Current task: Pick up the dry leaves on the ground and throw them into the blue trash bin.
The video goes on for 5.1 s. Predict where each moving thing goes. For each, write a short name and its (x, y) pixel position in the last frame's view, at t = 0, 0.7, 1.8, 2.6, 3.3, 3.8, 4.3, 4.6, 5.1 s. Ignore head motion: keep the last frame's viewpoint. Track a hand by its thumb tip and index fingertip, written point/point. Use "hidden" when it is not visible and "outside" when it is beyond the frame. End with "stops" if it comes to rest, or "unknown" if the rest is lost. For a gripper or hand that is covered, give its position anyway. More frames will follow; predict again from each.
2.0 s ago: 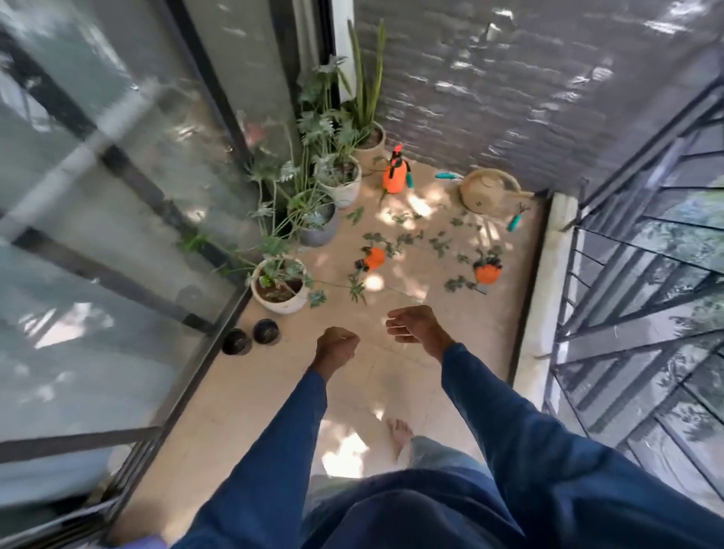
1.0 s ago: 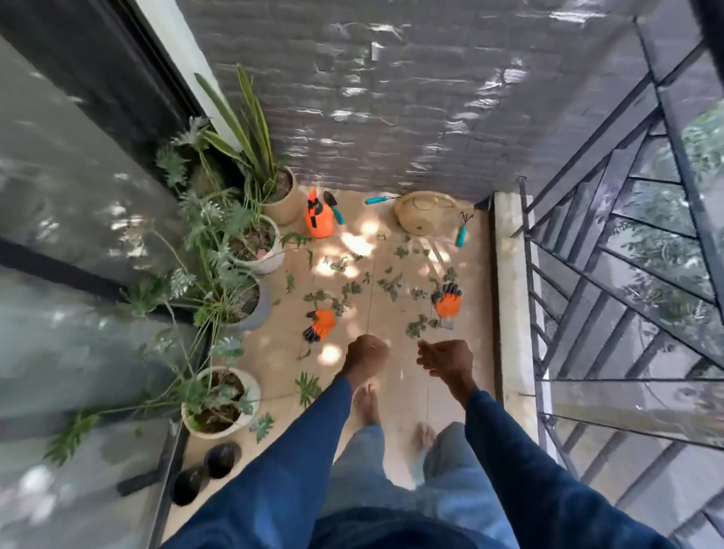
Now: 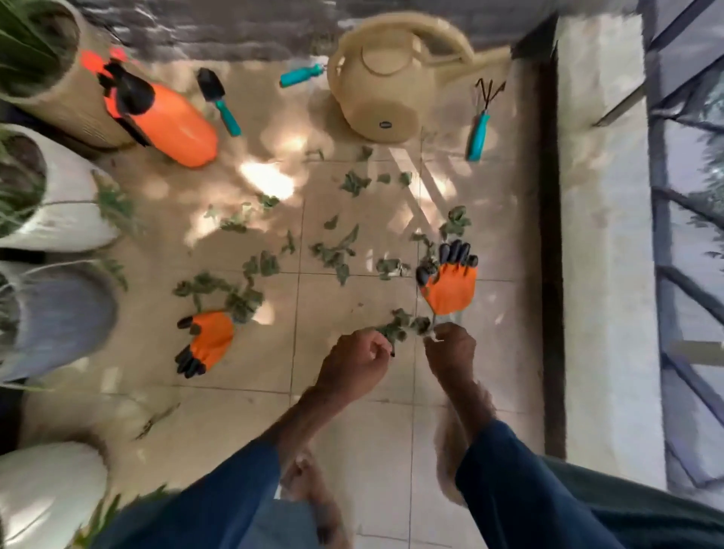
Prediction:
bunch of dry green leaves: (394, 329) (394, 329) (394, 329) (394, 329) (385, 339) (395, 316) (396, 300) (388, 299) (371, 291)
left hand: (389, 347)/(392, 353) (396, 287)/(392, 290) (364, 267)/(363, 280) (374, 261)/(377, 280) (367, 261)/(365, 276) (371, 274)/(367, 292) (378, 291)/(377, 298) (367, 279)/(373, 285) (370, 262)/(384, 291)
right hand: (432, 334)/(436, 331) (424, 266)/(445, 256) (391, 315)/(398, 307) (365, 283)/(369, 283) (396, 346)/(398, 334) (411, 324)/(410, 323) (404, 316)/(409, 314) (402, 315)/(400, 310) (376, 303)/(374, 301)

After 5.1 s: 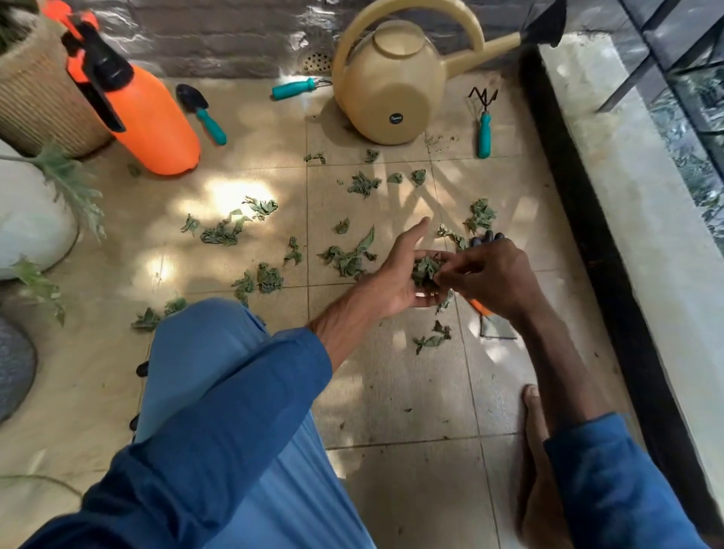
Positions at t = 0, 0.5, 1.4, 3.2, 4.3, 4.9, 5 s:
bunch of dry green leaves: (427, 273) (422, 268) (414, 261) (403, 267) (408, 265) hidden hidden
left hand: (429, 226)/(449, 264) (417, 245)/(419, 253) (410, 221)/(422, 239) (393, 238)/(410, 243) (396, 240)/(415, 255) (405, 233)/(413, 258) (394, 231)/(405, 253)
right hand: (444, 278)/(443, 274) (421, 282)/(402, 258) (422, 354)/(441, 327) (410, 255)/(411, 255) (458, 274)/(457, 269) (413, 268)/(409, 259) (432, 272)/(428, 258)

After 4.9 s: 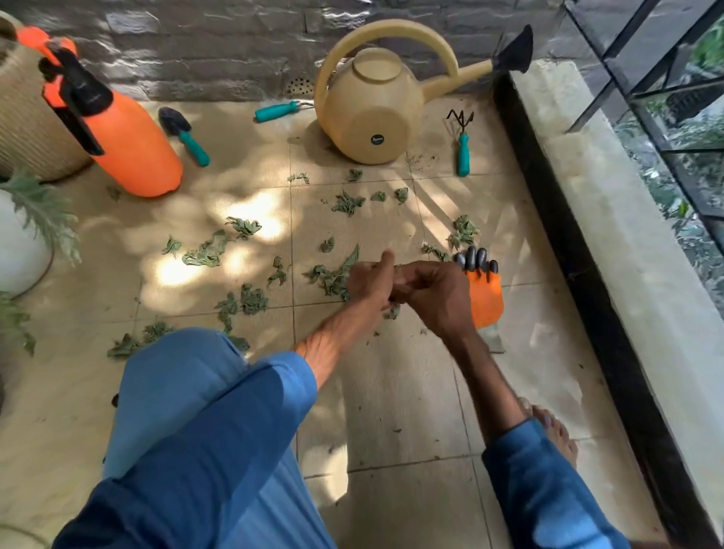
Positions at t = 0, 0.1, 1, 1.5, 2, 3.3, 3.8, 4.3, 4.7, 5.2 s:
bunch of dry green leaves: hidden hidden hidden (361, 284) (367, 289) (396, 283) (396, 285) (399, 282) (396, 282) (412, 270)
small clump of dry leaves: (447, 271) (447, 271) (447, 271) (447, 271) (447, 271) (447, 271) (447, 271) (449, 263) (452, 256) (423, 261)
left hand: (388, 251)/(397, 276) (377, 250)/(389, 271) (362, 247)/(374, 272) (358, 249)/(369, 275) (360, 265)/(376, 278) (393, 271)/(401, 275) (398, 271)/(402, 278) (401, 269)/(405, 274) (399, 266)/(403, 273) (410, 232)/(417, 261)
right hand: (396, 286)/(393, 277) (416, 290)/(411, 275) (400, 306)/(398, 300) (394, 323)/(388, 324) (386, 273)/(384, 261) (454, 277)/(449, 280) (446, 287)/(447, 300) (457, 276)/(449, 274) (461, 258)/(469, 251) (436, 268)/(432, 257)

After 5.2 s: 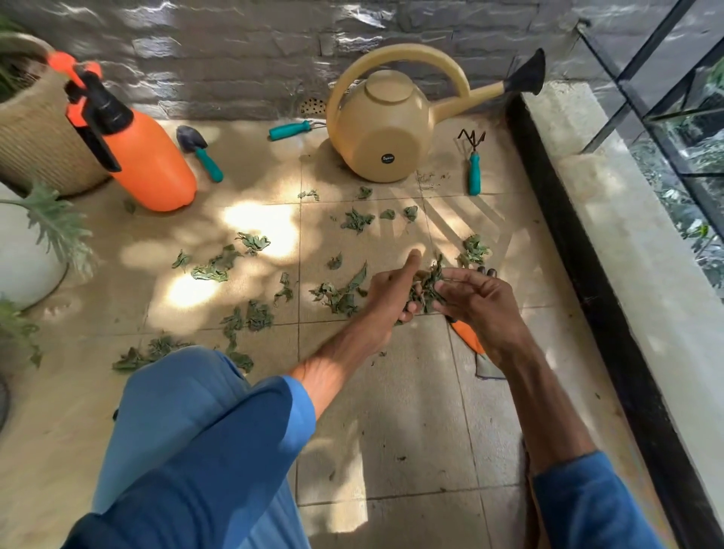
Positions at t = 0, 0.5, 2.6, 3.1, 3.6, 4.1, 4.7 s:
bunch of dry green leaves: (420, 292) (404, 286) (357, 275) (369, 273) stops
curled dry leaf clump: hidden hidden (426, 312) (437, 306) (431, 310) (429, 306) (436, 302)
left hand: (418, 253)/(425, 283) (425, 260)/(416, 269) (356, 255)/(366, 267) (369, 254)/(376, 266) (371, 254)/(379, 266) stops
right hand: (444, 290)/(440, 278) (445, 290)/(440, 277) (438, 312)/(428, 310) (455, 309)/(446, 300) (448, 306)/(442, 299) (435, 317)/(437, 288) (443, 302)/(443, 302)

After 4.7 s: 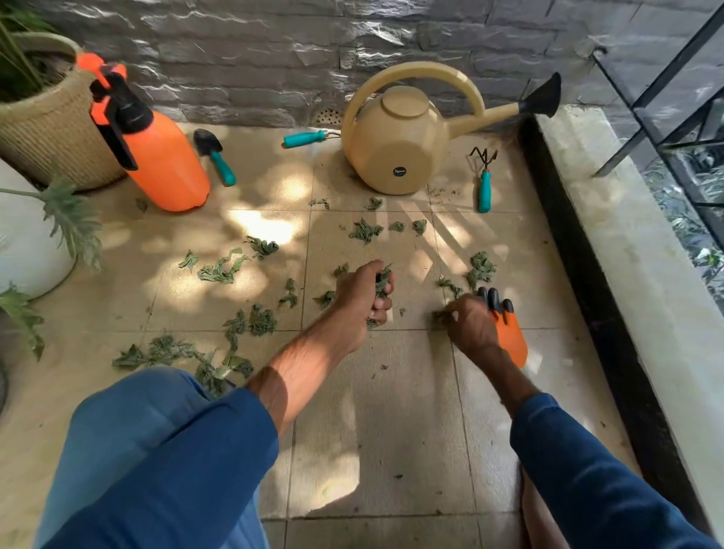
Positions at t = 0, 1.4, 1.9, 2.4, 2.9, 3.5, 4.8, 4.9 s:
bunch of dry green leaves: (381, 285) (393, 300) (366, 291) (308, 284) hidden hidden hidden hidden
curled dry leaf clump: (441, 317) (412, 291) (392, 288) hidden hidden hidden hidden hidden
left hand: (383, 265)/(392, 280) (402, 282)/(405, 295) (376, 274)/(370, 292) (318, 280)/(297, 297) (321, 284)/(300, 297) (330, 280)/(311, 290) (327, 286)/(306, 293) (325, 287)/(304, 295)
right hand: (448, 318)/(448, 318) (418, 299)/(411, 283) (391, 294)/(385, 277) (367, 341)/(362, 332) (358, 340)/(358, 332) (363, 346)/(364, 341) (366, 296)/(365, 282) (366, 300)/(364, 288)

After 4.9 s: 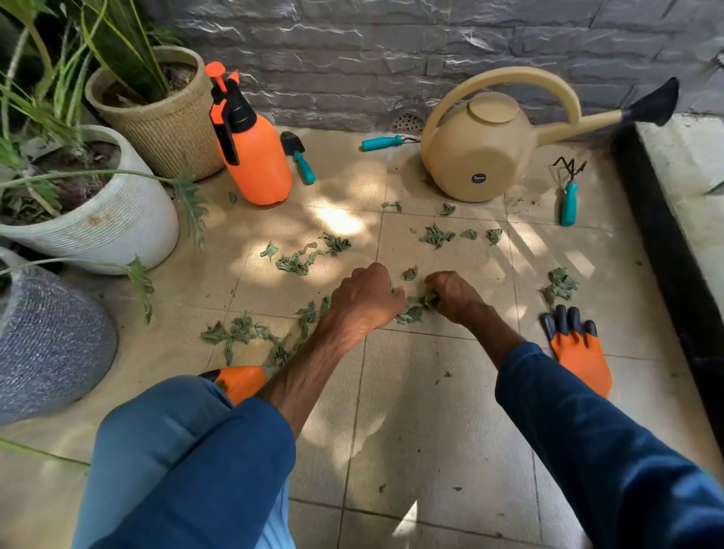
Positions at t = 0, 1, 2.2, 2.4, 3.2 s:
bunch of dry green leaves: hidden hidden (428, 287) (435, 286) (416, 269)
dry leaf clump with pointed leaf: (415, 309) (404, 319) (474, 269) (480, 266) hidden
left hand: (404, 285)/(382, 292) (400, 283)/(380, 291) (430, 250)/(442, 276) (446, 249)/(452, 273) (430, 248)/(433, 273)
right hand: (433, 305)/(432, 292) (423, 333)/(413, 321) (434, 293)/(438, 271) (438, 290)/(440, 273) (426, 287)/(428, 276)

